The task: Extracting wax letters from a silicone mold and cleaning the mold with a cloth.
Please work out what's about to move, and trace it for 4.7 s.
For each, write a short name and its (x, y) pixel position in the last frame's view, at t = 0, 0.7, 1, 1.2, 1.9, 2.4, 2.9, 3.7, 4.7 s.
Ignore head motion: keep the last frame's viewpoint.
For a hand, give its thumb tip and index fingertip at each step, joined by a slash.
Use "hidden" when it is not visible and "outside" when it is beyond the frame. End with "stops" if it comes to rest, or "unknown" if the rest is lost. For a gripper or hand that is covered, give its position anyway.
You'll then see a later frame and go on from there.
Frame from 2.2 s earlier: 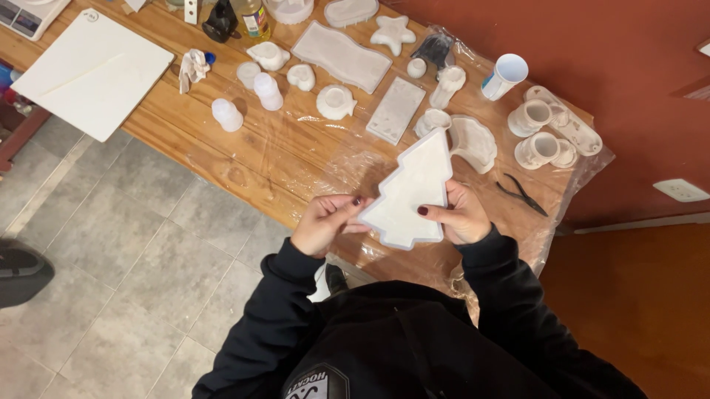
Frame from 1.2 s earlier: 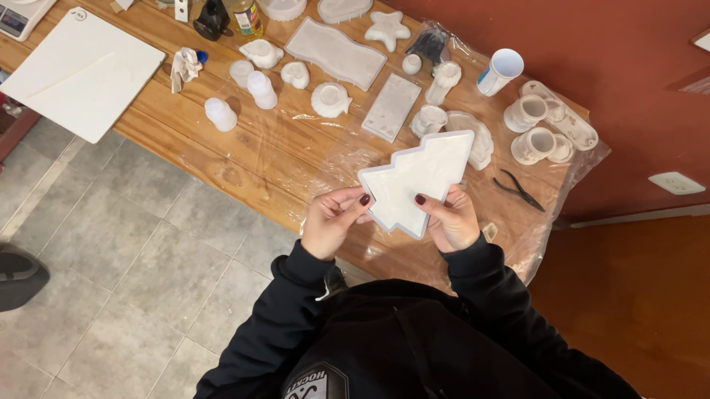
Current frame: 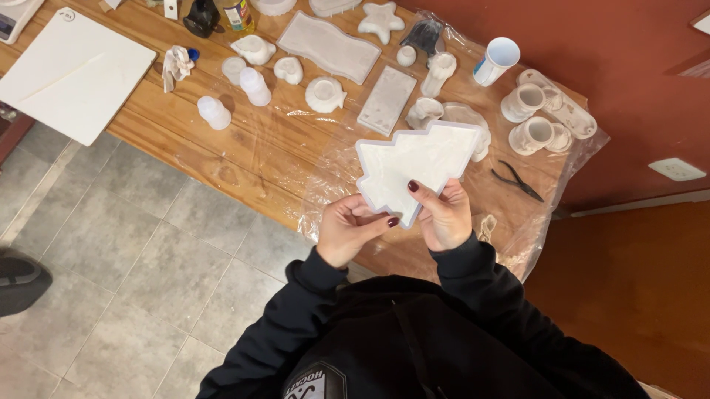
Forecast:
tree-shaped silicone mold with white cast: (413, 172) (407, 167) (398, 181) (386, 187) (384, 195) (383, 201) (380, 204) (384, 207) (389, 218)
left hand: (386, 221)/(387, 202) (399, 230)/(401, 208) (344, 188)/(351, 187) (358, 197)/(371, 172) (363, 207)/(369, 176) (361, 217)/(369, 188) (355, 211)/(359, 187) (356, 186)/(366, 184) (369, 174)/(374, 162)
right hand: (415, 189)/(419, 163) (410, 183)/(412, 163) (416, 193)/(413, 168) (410, 206)/(399, 176) (428, 209)/(418, 194) (419, 193)/(409, 181) (412, 184)/(404, 183) (415, 173)/(406, 168) (392, 213)/(385, 203)

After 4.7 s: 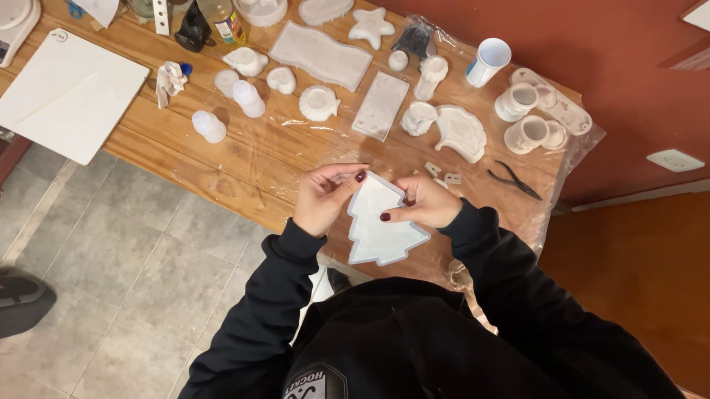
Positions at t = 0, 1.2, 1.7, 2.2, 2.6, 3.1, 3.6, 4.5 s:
tree-shaped silicone mold with white cast: (382, 222) (356, 192) stops
left hand: (360, 178)/(364, 166) (299, 176)/(351, 165) (299, 175)/(351, 158) (301, 170)/(351, 153) (303, 171)/(354, 155) (303, 170)/(359, 149) (302, 169)/(354, 154) (297, 170)/(354, 152)
right hand: (385, 217)/(378, 207) (357, 215)/(346, 187) (350, 216)/(339, 212) (355, 228)/(338, 211) (350, 224)/(334, 205) (359, 212)/(348, 208) (357, 212)/(350, 200) (364, 201)/(355, 192)

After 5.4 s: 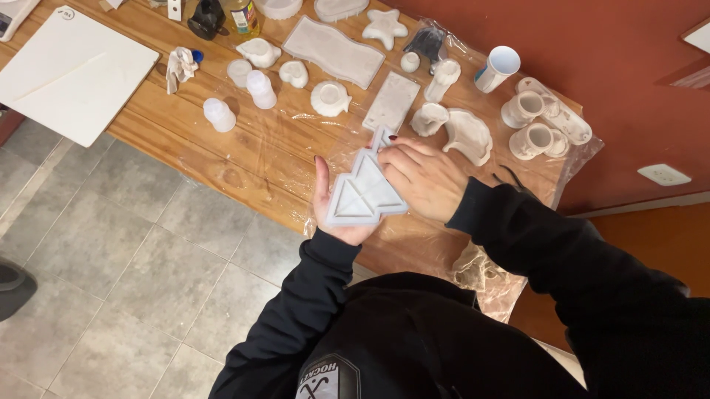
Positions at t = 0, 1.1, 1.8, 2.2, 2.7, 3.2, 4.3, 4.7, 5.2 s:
tree-shaped silicone mold with white cast: (375, 182) (371, 190) (373, 192) (375, 192) (375, 190) (376, 190) (392, 211) (388, 227) (388, 228)
left hand: (317, 158)/(374, 145) (318, 157)/(388, 148) (321, 155)/(390, 142) (322, 154)/(390, 141) (321, 162)/(388, 157) (321, 158)/(392, 152) (338, 196)/(374, 183) (360, 236)/(362, 231) (365, 218)/(360, 213)
right hand: (396, 181)/(388, 170) (411, 175)/(402, 165) (419, 172)/(415, 163) (418, 172)/(421, 162) (420, 172)/(421, 162) (427, 164)/(422, 162) (416, 211)/(410, 198) (398, 219)/(392, 208) (396, 221)/(389, 210)

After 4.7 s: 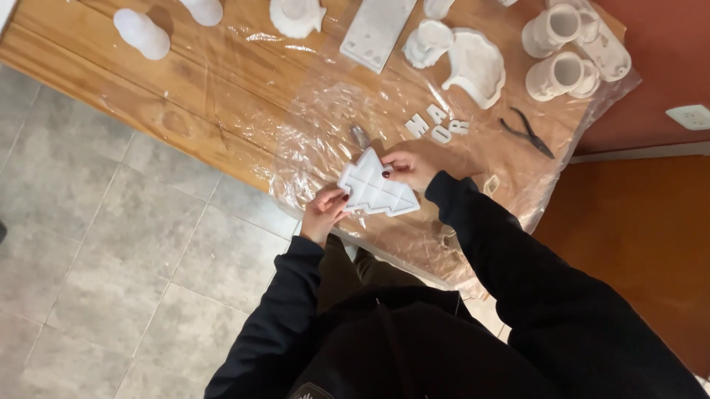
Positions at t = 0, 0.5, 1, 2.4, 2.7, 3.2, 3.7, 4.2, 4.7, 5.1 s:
left hand: (342, 198)/(344, 191) (348, 178)/(342, 171) (350, 174)/(346, 167) (350, 172)/(344, 163) (346, 181)/(344, 165) (341, 177)/(340, 167) (342, 208)/(337, 202) (341, 206)/(341, 196) (389, 219)/(391, 206) (346, 175)/(339, 165)
right hand: (387, 176)/(380, 162) (384, 178)/(377, 164) (371, 158)/(367, 151) (369, 157)/(364, 150) (367, 159)/(362, 148) (363, 207)/(365, 186) (364, 214)/(365, 208) (416, 198)/(420, 191) (419, 208)/(415, 204) (415, 211)/(412, 205)

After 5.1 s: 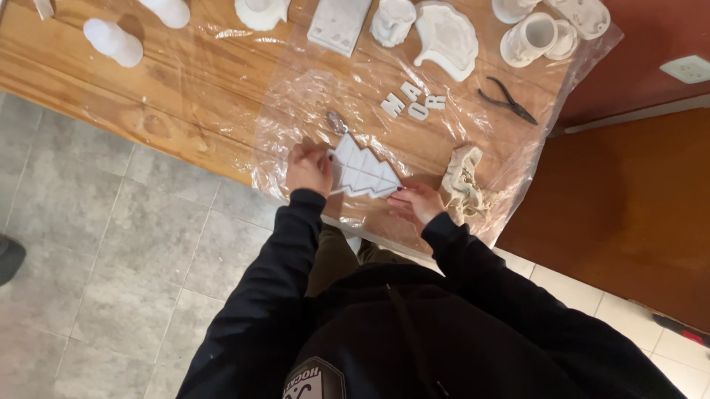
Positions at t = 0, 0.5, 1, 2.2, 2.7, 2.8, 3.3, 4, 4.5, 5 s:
tree-shaped silicone mold with white cast: (361, 171) (360, 172) (355, 171) (418, 184) (432, 177) (435, 166) (427, 148) (430, 149) (430, 154) (430, 161)
left hand: (327, 159)/(320, 150) (328, 162)/(316, 151) (330, 163)/(322, 152) (401, 241)/(413, 242) (394, 196)/(386, 145) (396, 185)/(396, 153) (385, 145)/(383, 123) (385, 150)/(378, 121) (370, 143)/(371, 125) (424, 178)/(402, 159)
right hand: (402, 190)/(400, 185) (400, 194)/(398, 183) (395, 196)/(396, 183) (416, 207)/(436, 177) (437, 179)/(435, 157) (439, 174)/(440, 157) (431, 153)/(431, 126) (435, 147)/(439, 117) (430, 144)/(435, 111) (428, 164)/(452, 150)

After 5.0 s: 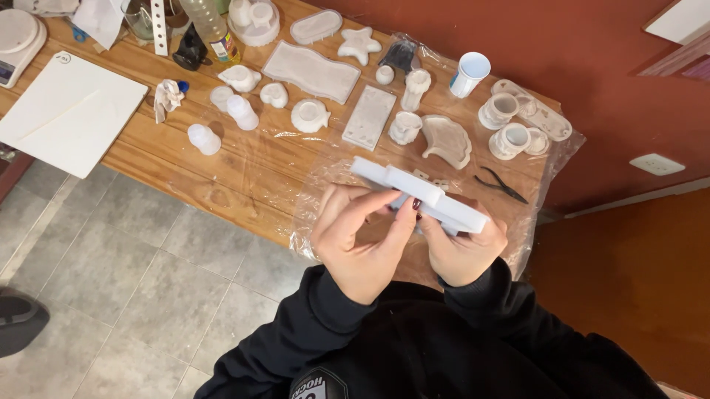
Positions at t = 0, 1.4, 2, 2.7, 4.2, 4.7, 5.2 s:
tree-shaped silicone mold with white cast: (419, 201) (422, 213) (428, 206) (440, 208) (369, 195) (370, 183) (408, 198)
left hand: (412, 204)/(397, 188) (409, 221)/(401, 212) (397, 216)/(408, 200) (399, 221)/(410, 213) (328, 175)/(378, 157) (347, 188)/(339, 138) (408, 217)/(361, 161)
right hand: (422, 209)/(438, 200) (421, 219)/(443, 210) (427, 212)/(437, 195) (444, 213)/(450, 196) (363, 187)/(358, 179) (373, 206)/(381, 183) (442, 233)/(449, 212)

